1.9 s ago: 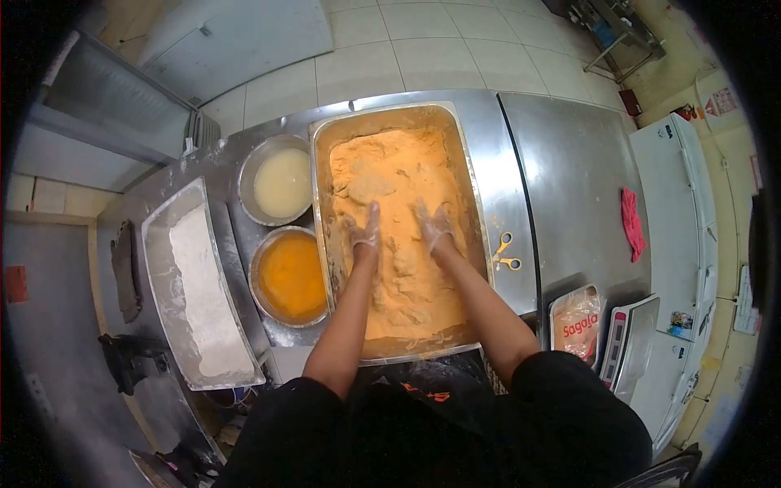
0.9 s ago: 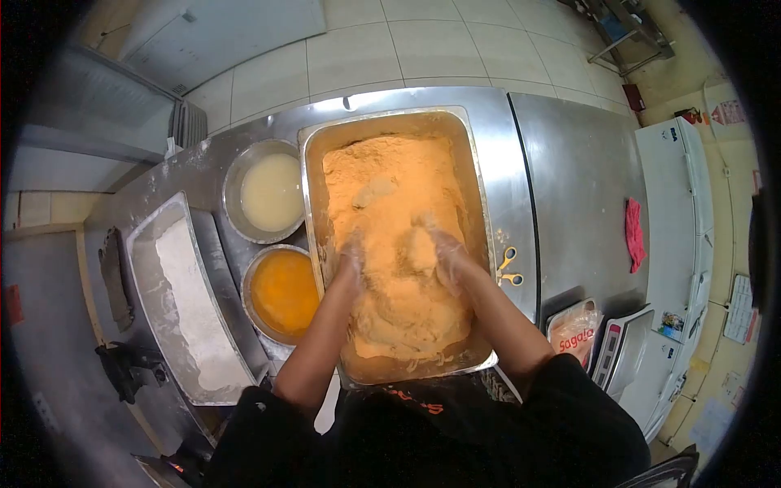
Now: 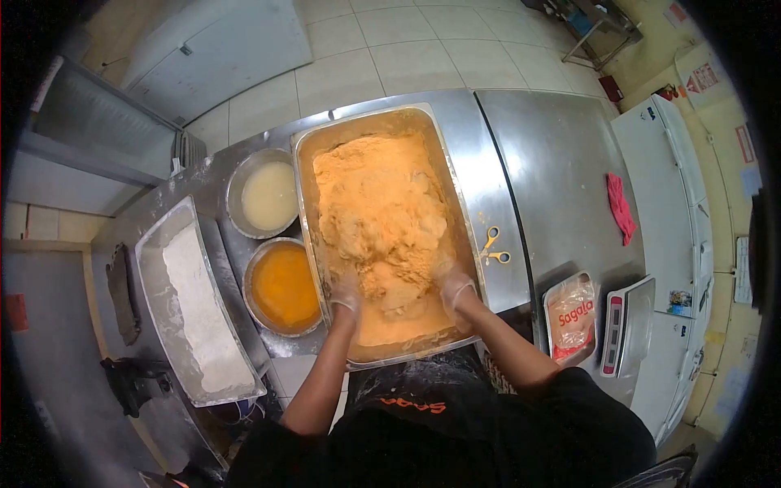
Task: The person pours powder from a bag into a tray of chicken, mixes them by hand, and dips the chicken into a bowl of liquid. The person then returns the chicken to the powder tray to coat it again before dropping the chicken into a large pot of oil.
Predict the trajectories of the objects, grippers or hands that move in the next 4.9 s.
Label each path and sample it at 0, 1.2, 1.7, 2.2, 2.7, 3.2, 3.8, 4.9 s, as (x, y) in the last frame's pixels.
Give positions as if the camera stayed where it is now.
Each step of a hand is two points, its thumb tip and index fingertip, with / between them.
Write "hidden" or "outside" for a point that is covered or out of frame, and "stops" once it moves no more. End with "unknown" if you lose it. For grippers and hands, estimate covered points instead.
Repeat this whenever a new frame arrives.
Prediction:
breaded chicken piece: (366, 190) (366, 190) (366, 190) (366, 190) (366, 190) (366, 125) hidden hidden
breaded chicken piece: hidden (409, 183) (409, 183) (409, 183) (411, 181) (388, 187) hidden hidden
breaded chicken piece: hidden (395, 302) (401, 321) (383, 268) (383, 268) hidden hidden hidden
left hand: (364, 276)/(365, 276) (370, 283)/(356, 261) (364, 317)/(367, 287) (383, 327)/(373, 301) (364, 215)/(328, 203) (353, 174)/(328, 152) (355, 213)/(361, 224) (390, 317)/(377, 308)
right hand: (432, 291)/(430, 276) (419, 309)/(405, 267) (423, 299)/(419, 277) (427, 313)/(429, 293) (407, 183)/(421, 176) (374, 153)/(399, 147) (400, 197)/(405, 215) (433, 328)/(431, 316)

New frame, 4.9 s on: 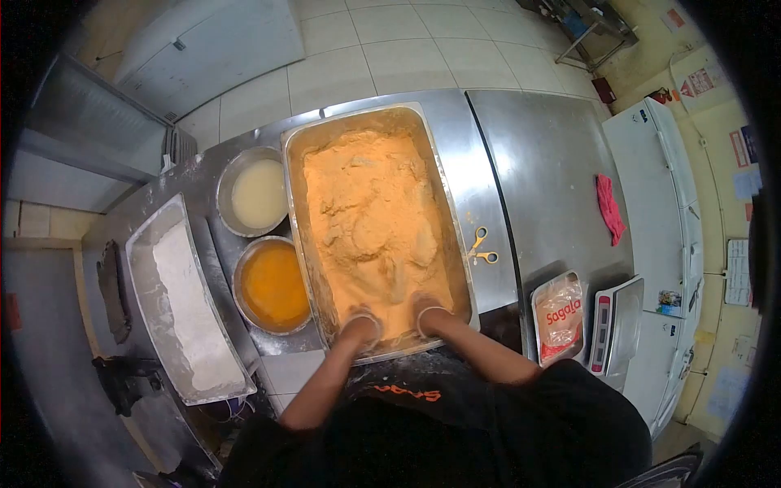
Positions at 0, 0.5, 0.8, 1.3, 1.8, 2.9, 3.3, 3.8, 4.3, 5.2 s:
left hand: (379, 315)/(366, 306) (350, 200)/(331, 207) (351, 189)/(336, 184) (354, 216)/(337, 206) (356, 248)/(353, 256) (377, 298)/(357, 274) (376, 321)/(368, 303) (369, 322)/(363, 300) (369, 322)/(366, 304) (370, 318)/(366, 308)
right hand: (421, 326)/(419, 314) (383, 193)/(404, 198) (364, 171)/(391, 165) (374, 198)/(401, 186) (392, 246)/(416, 235) (399, 291)/(418, 266) (402, 303)/(412, 271) (415, 303)/(413, 288) (415, 300)/(418, 290) (406, 308)/(405, 302)

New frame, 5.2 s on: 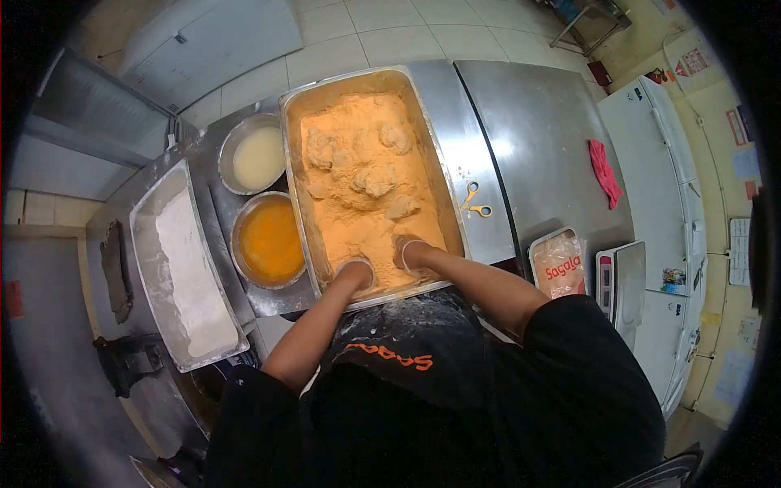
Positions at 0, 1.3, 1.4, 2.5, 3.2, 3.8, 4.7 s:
left hand: (366, 275)/(362, 267) (390, 237)/(369, 209) (385, 238)/(366, 210) (343, 176)/(322, 168) (351, 125)/(334, 134) (334, 194)/(328, 210) (363, 259)/(362, 261)
right hand: (401, 260)/(400, 255) (405, 214)/(399, 189) (407, 223)/(398, 197) (379, 150)/(406, 148) (353, 135)/(365, 133) (400, 180)/(411, 192) (417, 267)/(416, 254)

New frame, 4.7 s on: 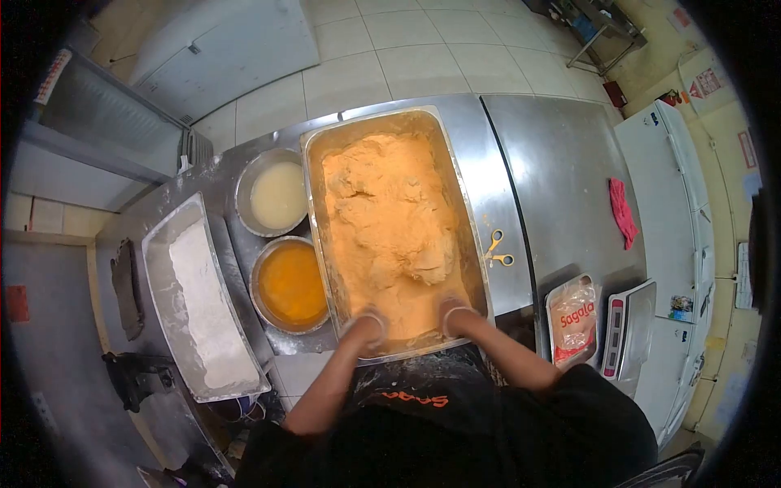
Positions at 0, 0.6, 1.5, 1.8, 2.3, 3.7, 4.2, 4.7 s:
left hand: (386, 308)/(384, 308) (369, 214)/(356, 227) (360, 214)/(357, 209) (374, 221)/(363, 215) (368, 228)/(367, 221) (353, 211)/(354, 199) (366, 231)/(360, 216) (365, 227)/(359, 205)
right hand: (438, 317)/(437, 302) (398, 212)/(413, 217) (403, 199)/(398, 182) (420, 222)/(416, 211) (423, 246)/(422, 235) (406, 200)/(399, 183) (413, 223)/(405, 215) (422, 210)/(406, 198)

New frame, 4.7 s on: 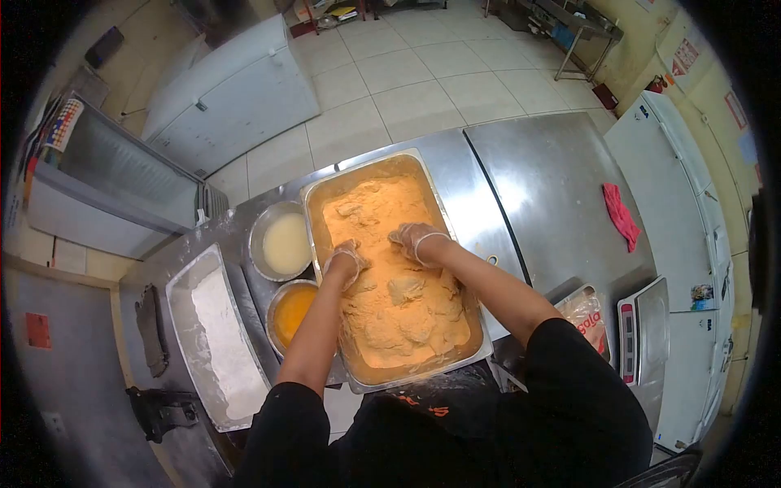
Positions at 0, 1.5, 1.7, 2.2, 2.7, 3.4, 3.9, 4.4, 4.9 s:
breaded chicken piece: (359, 261) (338, 313) (281, 320) (291, 317) (304, 331) (271, 328) (294, 288) (380, 215) (380, 215)
breaded chicken piece: (398, 238) (389, 286) (323, 315) (311, 315) (323, 328) (292, 326) (327, 279) (406, 199) (406, 199)
left hand: (366, 267)/(359, 247) (325, 324)/(317, 321) (275, 338)/(268, 335) (282, 328)/(281, 326) (292, 333)/(293, 332) (261, 339)/(257, 338) (279, 299)/(273, 297) (354, 219)/(363, 204) (359, 254)/(357, 239)
right hand: (412, 246)/(397, 237) (381, 308)/(394, 293) (310, 332)/(316, 319) (300, 326)/(301, 325) (315, 341)/(318, 339) (281, 336)/(286, 331) (318, 283)/(319, 278) (424, 257)/(413, 235) (414, 258)/(404, 235)

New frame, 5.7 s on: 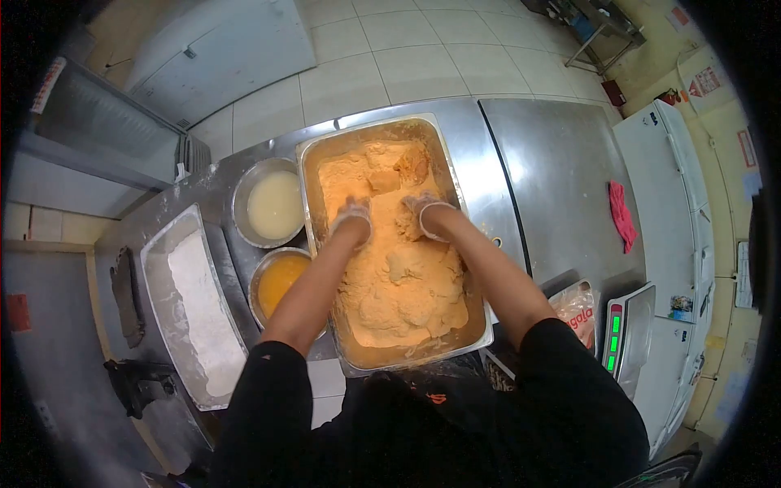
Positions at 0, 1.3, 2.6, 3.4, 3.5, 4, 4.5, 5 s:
breaded chicken piece: hidden (370, 217) (249, 290) (280, 309) (283, 311) (252, 319) (264, 298) (351, 249)
breaded chicken piece: (410, 224) (412, 212) (268, 306) (301, 310) (303, 311) (269, 312) (287, 292) (371, 192)
left hand: (355, 229)/(361, 206) (365, 223)/(373, 210) (248, 299)/(245, 286) (284, 318)/(284, 313) (285, 317)/(285, 312) (247, 321)/(242, 316) (249, 294)/(241, 285) (359, 240)/(352, 212)
right hand: (423, 232)/(408, 214) (408, 218)/(410, 215) (277, 309)/(281, 296) (303, 316)/(306, 312) (302, 315)/(303, 311) (277, 316)/(280, 306) (296, 280)/(296, 271) (389, 202)/(385, 184)

